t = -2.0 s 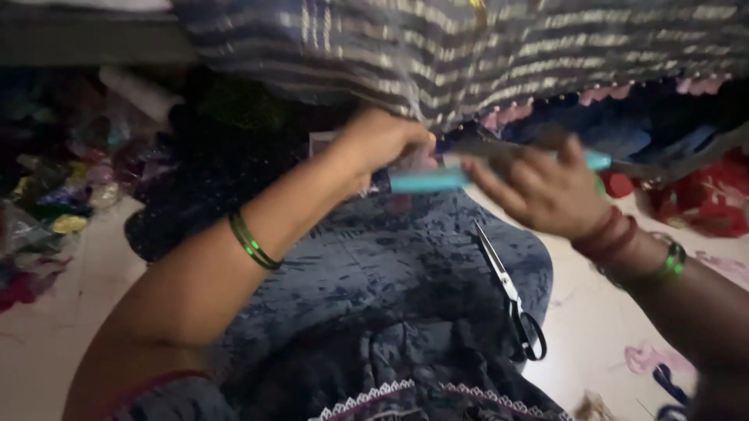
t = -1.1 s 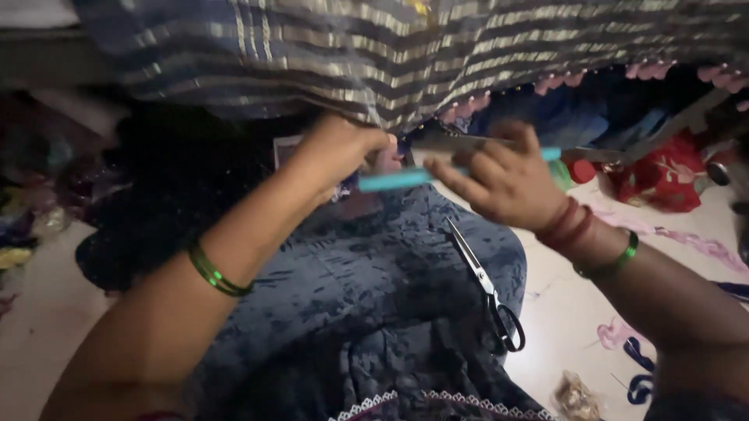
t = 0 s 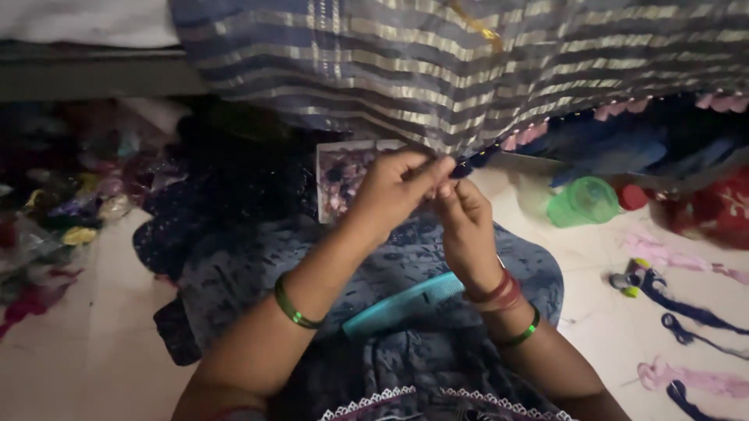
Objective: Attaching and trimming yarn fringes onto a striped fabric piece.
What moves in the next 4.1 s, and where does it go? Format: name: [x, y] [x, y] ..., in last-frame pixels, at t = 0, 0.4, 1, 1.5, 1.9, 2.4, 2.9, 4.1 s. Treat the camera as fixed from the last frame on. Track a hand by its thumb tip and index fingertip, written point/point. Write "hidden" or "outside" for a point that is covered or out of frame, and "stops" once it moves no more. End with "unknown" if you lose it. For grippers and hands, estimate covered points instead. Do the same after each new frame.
pink yarn bundle: [440, 187] [447, 197] [457, 202] [434, 182] [433, 182] [438, 197] [437, 181] [431, 173]
left hand: [444, 164]/[438, 175] [445, 157]/[444, 172] [435, 172]/[438, 182] [433, 172]/[448, 178] [427, 175]/[431, 177] [443, 174]/[448, 183] [433, 169]/[439, 169] [419, 155]/[432, 159]
right hand: [445, 188]/[433, 200] [458, 214]/[437, 229] [482, 221]/[453, 234] [434, 219]/[420, 214] [444, 157]/[433, 174] [447, 187]/[435, 191] [487, 61]/[495, 50] [646, 212]/[644, 217]

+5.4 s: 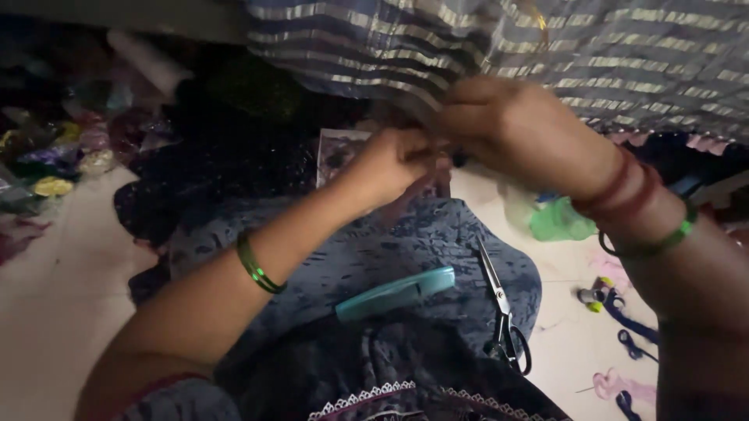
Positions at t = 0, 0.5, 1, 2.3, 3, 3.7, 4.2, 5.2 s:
pink yarn bundle: [424, 181] [434, 165] [435, 176] [437, 171] [447, 175] [442, 173] [430, 185] [450, 173]
left hand: [445, 168]/[448, 161] [440, 150]/[436, 142] [442, 159]/[442, 151] [434, 157]/[433, 147] [444, 150]/[433, 151] [446, 164]/[447, 155] [435, 159]/[431, 162] [454, 177]/[453, 165]
right hand: [459, 144]/[444, 130] [449, 118]/[452, 104] [465, 170]/[450, 159] [454, 136]/[460, 118] [458, 151]/[453, 155] [464, 165]/[466, 159] [451, 165]/[440, 142] [454, 172]/[452, 166]

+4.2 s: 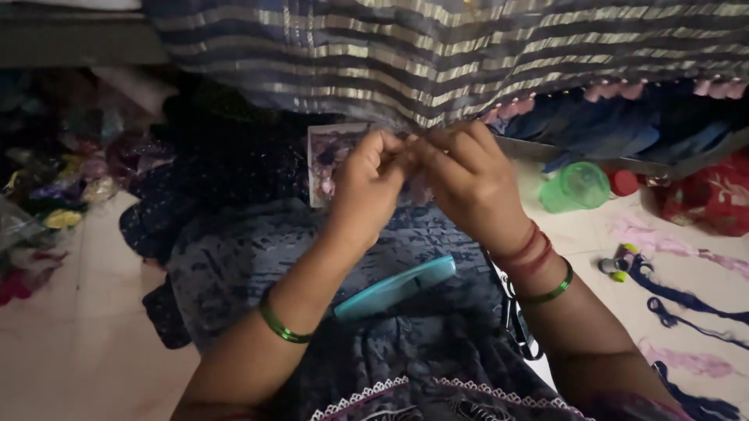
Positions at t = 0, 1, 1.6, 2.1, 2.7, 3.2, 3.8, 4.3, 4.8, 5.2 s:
black-handled scissors: [508, 292] [508, 292] [508, 292] [508, 292] hidden hidden hidden [518, 295] [526, 263] [493, 226]
pink yarn bundle: [415, 181] [430, 169] [415, 180] [426, 159] [429, 171] [431, 183] [444, 161] [426, 128] [420, 146] [408, 160]
left hand: [417, 154]/[414, 157] [434, 174]/[431, 161] [413, 148]/[414, 145] [429, 147]/[430, 143] [417, 150]/[413, 145] [436, 164]/[427, 160] [435, 179]/[432, 177] [423, 119]/[415, 119] [415, 138]/[406, 139] [395, 142]/[390, 146]
right hand: [432, 160]/[415, 139] [437, 166]/[435, 160] [466, 165]/[442, 154] [453, 169]/[446, 161] [435, 150]/[424, 132] [464, 162]/[464, 155] [442, 205]/[439, 200] [514, 354]/[526, 319] [540, 325]/[546, 314] [519, 277]/[528, 275]

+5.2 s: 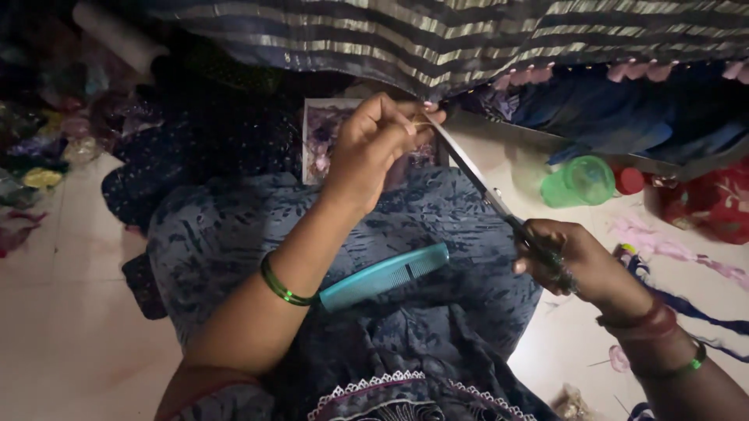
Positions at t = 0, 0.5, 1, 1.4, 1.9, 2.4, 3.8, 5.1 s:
black-handled scissors: [503, 210] [563, 180] [499, 123] [522, 200] [472, 269] stops
pink yarn bundle: [421, 138] [432, 110] [432, 114] [399, 179] [358, 235] [362, 207] [422, 172] [455, 140]
left hand: [408, 119]/[404, 122] [436, 110]/[435, 116] [429, 122]/[433, 127] [396, 176]/[403, 183] [341, 264]/[354, 272] [319, 220]/[335, 222] [422, 143]/[429, 143] [443, 115]/[452, 134]
right hand: [523, 266]/[531, 264] [562, 246]/[587, 226] [517, 196]/[549, 161] [548, 259]/[557, 237] [456, 222]/[451, 215] [405, 194]/[395, 184] [443, 150]/[438, 148] [504, 101]/[517, 106]

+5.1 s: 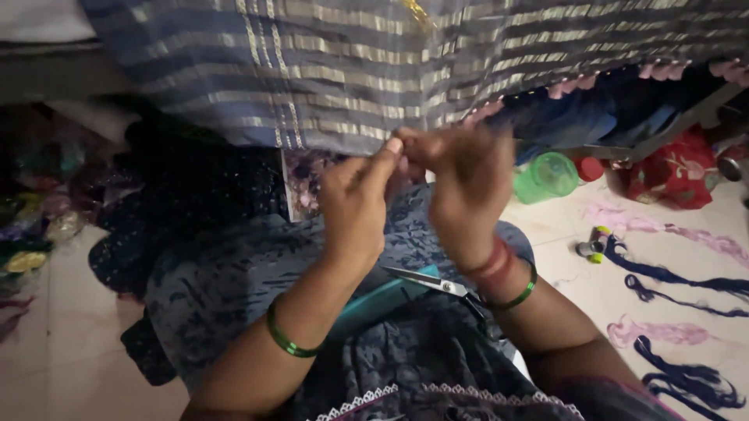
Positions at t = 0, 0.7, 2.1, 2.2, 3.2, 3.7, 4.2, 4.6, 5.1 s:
turquoise comb: [384, 299] [384, 299] [384, 299] [384, 299] [378, 315] [464, 189] [468, 171] [459, 191] [456, 174]
pink yarn bundle: [404, 173] [391, 174] [378, 181] [376, 175] [368, 182] [379, 187] [385, 196] [382, 182] [375, 190]
left hand: [390, 151]/[402, 166] [378, 138]/[407, 149] [375, 169]/[390, 179] [374, 170]/[389, 180] [390, 141]/[397, 142] [389, 151]/[393, 152] [390, 154]/[392, 157] stops
right hand: [439, 134]/[452, 137] [426, 124]/[441, 119] [425, 227]/[402, 216] [418, 165]/[393, 168] [383, 310]/[369, 301] [452, 188]/[425, 179] [443, 181]/[422, 173] [437, 192]/[414, 190] [450, 174]/[418, 161]

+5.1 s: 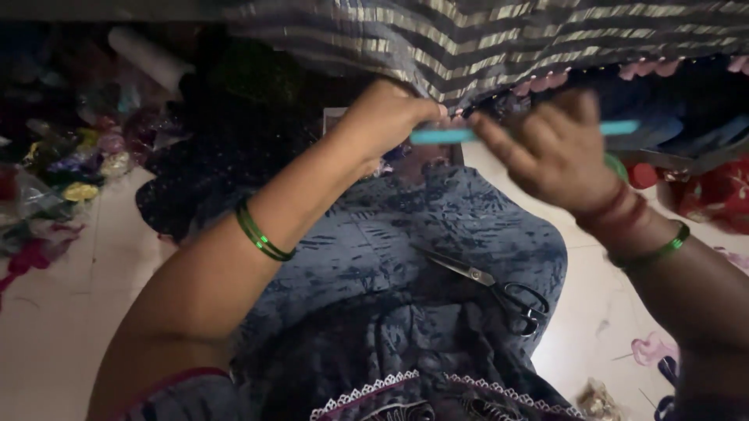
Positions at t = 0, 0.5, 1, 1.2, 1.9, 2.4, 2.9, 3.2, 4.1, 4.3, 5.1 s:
turquoise comb: [524, 132] [516, 153] [606, 152] [579, 178] [575, 183] [379, 257] stops
pink yarn bundle: [421, 154] [423, 151] [428, 150] [431, 153] [421, 152] [421, 132] [432, 160] [437, 156] [432, 183] [437, 163] [441, 155]
left hand: [440, 115]/[440, 125] [437, 116]/[444, 119] [439, 120]/[441, 136] [435, 120]/[436, 135] [423, 123]/[420, 141] [423, 131]/[432, 142] [437, 131]/[439, 141] [432, 150]/[435, 146] [441, 149]/[443, 153] [443, 146]/[448, 143] [430, 137]/[445, 144]
right hand: [506, 146]/[475, 125] [489, 165]/[460, 143] [551, 146]/[604, 141] [589, 170]/[595, 171] [560, 179]/[585, 175] [456, 176]/[448, 156] [443, 144]/[427, 160] [452, 141]/[444, 146] [528, 76]/[548, 54] [525, 86]/[534, 87] [642, 247]/[651, 227]

